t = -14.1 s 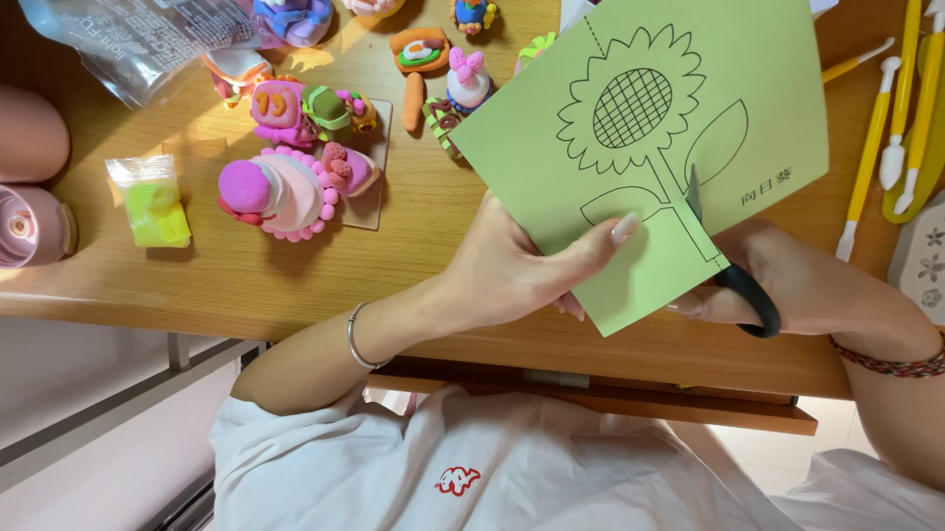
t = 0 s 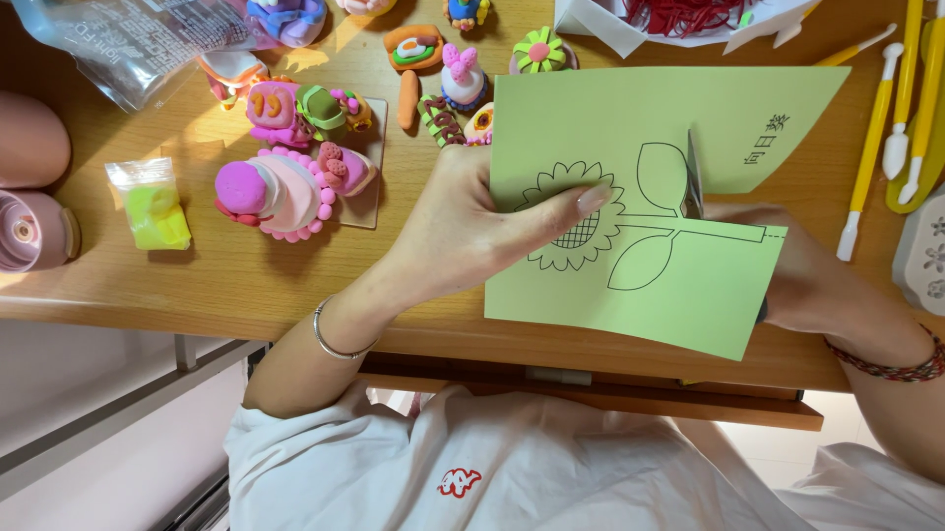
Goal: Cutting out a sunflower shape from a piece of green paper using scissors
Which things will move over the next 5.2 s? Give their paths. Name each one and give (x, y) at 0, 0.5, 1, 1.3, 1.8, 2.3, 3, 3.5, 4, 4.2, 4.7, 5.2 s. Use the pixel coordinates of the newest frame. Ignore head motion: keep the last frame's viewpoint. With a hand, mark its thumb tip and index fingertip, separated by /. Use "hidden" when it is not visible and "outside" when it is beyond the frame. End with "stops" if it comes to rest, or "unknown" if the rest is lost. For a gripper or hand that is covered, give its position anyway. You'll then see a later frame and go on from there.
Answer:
green paper with sunflower drawing: (628, 209) (623, 214) (623, 212) (621, 212) (613, 209) (607, 206) (599, 228) (601, 225) (599, 227) (599, 227) (596, 235) (595, 236)
black-handled scissors: hidden hidden (696, 213) (694, 218) (690, 221) (690, 222) (690, 244) (690, 243) (689, 244) (689, 245) (696, 248) (698, 248)
left hand: (596, 197)/(555, 230) (594, 198)/(548, 233) (591, 195)/(545, 225) (589, 194)/(532, 227) (581, 191)/(512, 228) (577, 187)/(497, 219) (578, 193)/(486, 214) (577, 193)/(482, 216) (578, 193)/(483, 213) (579, 195)/(483, 214) (578, 202)/(491, 222) (580, 203)/(503, 228)

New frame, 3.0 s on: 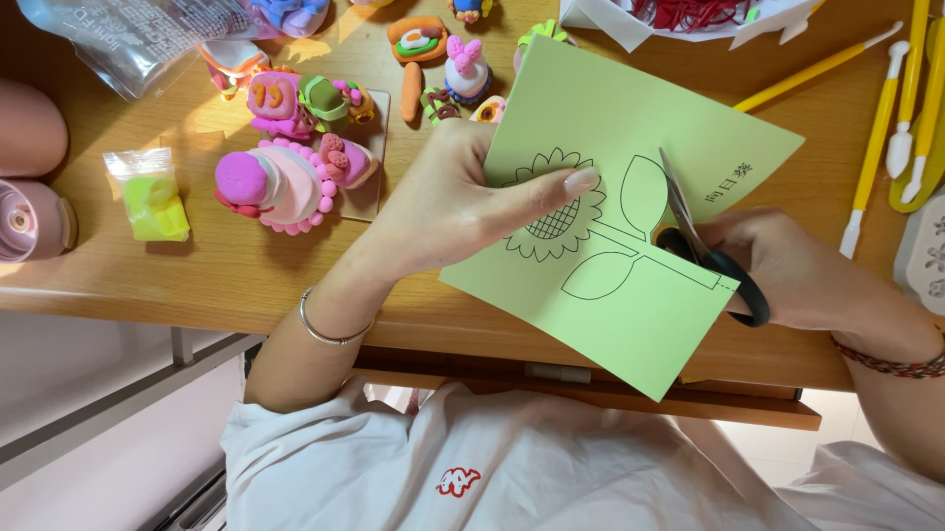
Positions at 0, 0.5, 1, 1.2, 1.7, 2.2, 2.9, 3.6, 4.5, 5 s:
green paper with sunflower drawing: (605, 215) (608, 213) (605, 215) (605, 215) (602, 222) (601, 224) (667, 124) (643, 122) (659, 149) (664, 157)
black-handled scissors: (692, 237) (693, 236) (692, 238) (692, 238) (699, 242) (701, 241) (747, 174) (727, 197) (737, 206) (743, 213)
left hand: (584, 180)/(491, 201) (584, 180)/(486, 203) (585, 181)/(488, 199) (585, 182)/(488, 200) (584, 189)/(496, 209) (587, 190)/(508, 215) (402, 73)/(576, 58) (600, 148)/(577, 162) (619, 190)/(623, 172) (626, 198)/(620, 193)
right hand: (682, 284)/(659, 282) (678, 288)/(657, 280) (688, 285)/(697, 298) (693, 290)/(703, 300) (699, 283)/(711, 286) (696, 292)/(712, 286) (705, 258)/(737, 267) (685, 262)/(701, 279) (690, 263)/(710, 283) (701, 254)/(730, 281)

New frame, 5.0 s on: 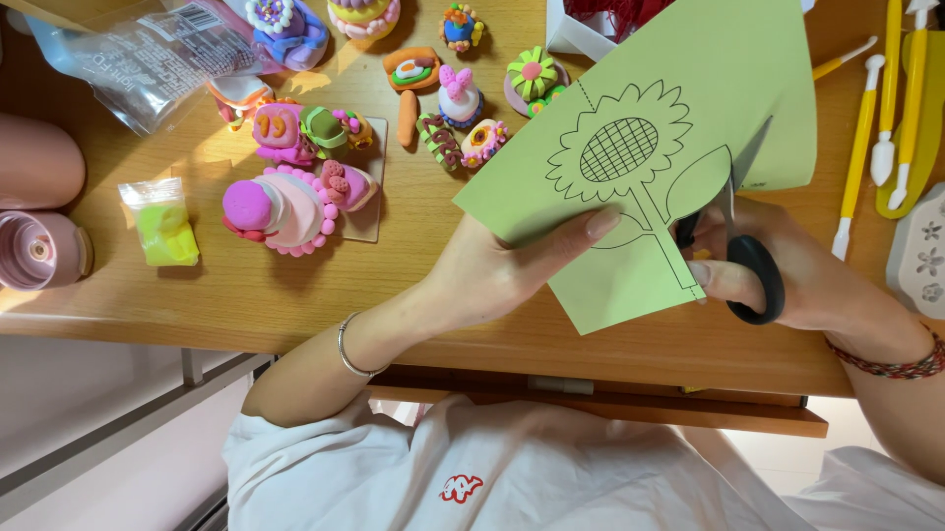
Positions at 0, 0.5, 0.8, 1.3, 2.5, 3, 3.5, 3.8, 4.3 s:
green paper with sunflower drawing: (639, 177) (635, 176) (634, 176) (628, 171) (619, 167) (616, 169) (616, 167) (616, 167) (618, 175)
left hand: (605, 216)/(601, 211) (601, 209)/(576, 218) (602, 208)/(575, 221) (597, 205)/(561, 224) (590, 202)/(565, 207) (586, 198)/(567, 201) (586, 200)/(581, 187) (594, 204)/(581, 197) (597, 208)/(580, 208)
right hand: (688, 265)/(720, 290) (677, 269)/(681, 269) (676, 269)/(679, 267) (673, 266)/(683, 266) (677, 270)/(691, 275) (677, 270)/(694, 280) (674, 265)/(701, 283) (671, 257)/(711, 291) (668, 255)/(699, 278)

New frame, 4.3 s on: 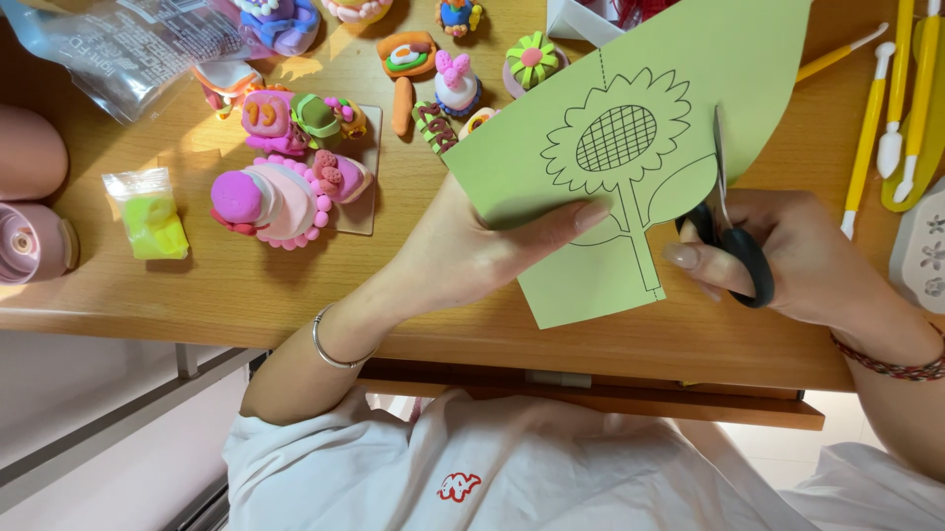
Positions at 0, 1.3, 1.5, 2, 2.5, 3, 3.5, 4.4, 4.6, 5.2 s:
green paper with sunflower drawing: (623, 171) (637, 195) (637, 201) (640, 210) (640, 216) (639, 221) (638, 222) (634, 220) (631, 216) (637, 261)
black-handled scissors: (722, 212) (730, 220) (730, 218) (732, 213) (736, 212) (738, 209) (738, 203) (739, 194) (765, 163) (826, 158)
green paper offcut: hidden hidden hidden hidden hidden hidden (793, 105) (752, 64) stops
left hand: (601, 206)/(583, 205) (615, 229)/(617, 205) (618, 233)/(615, 217) (622, 241)/(628, 217) (622, 250)/(624, 235) (623, 254)/(628, 241) (625, 260)/(633, 238) (624, 251)/(631, 222) (620, 249)/(632, 211) (620, 287)/(565, 282)
right hand: (670, 252)/(702, 275) (674, 250)/(699, 275) (674, 251)/(690, 270) (677, 251)/(699, 270) (680, 248)/(707, 272) (686, 250)/(704, 263) (692, 249)/(698, 260) (690, 239)/(703, 252) (714, 204)/(722, 239) (732, 197)/(764, 222)

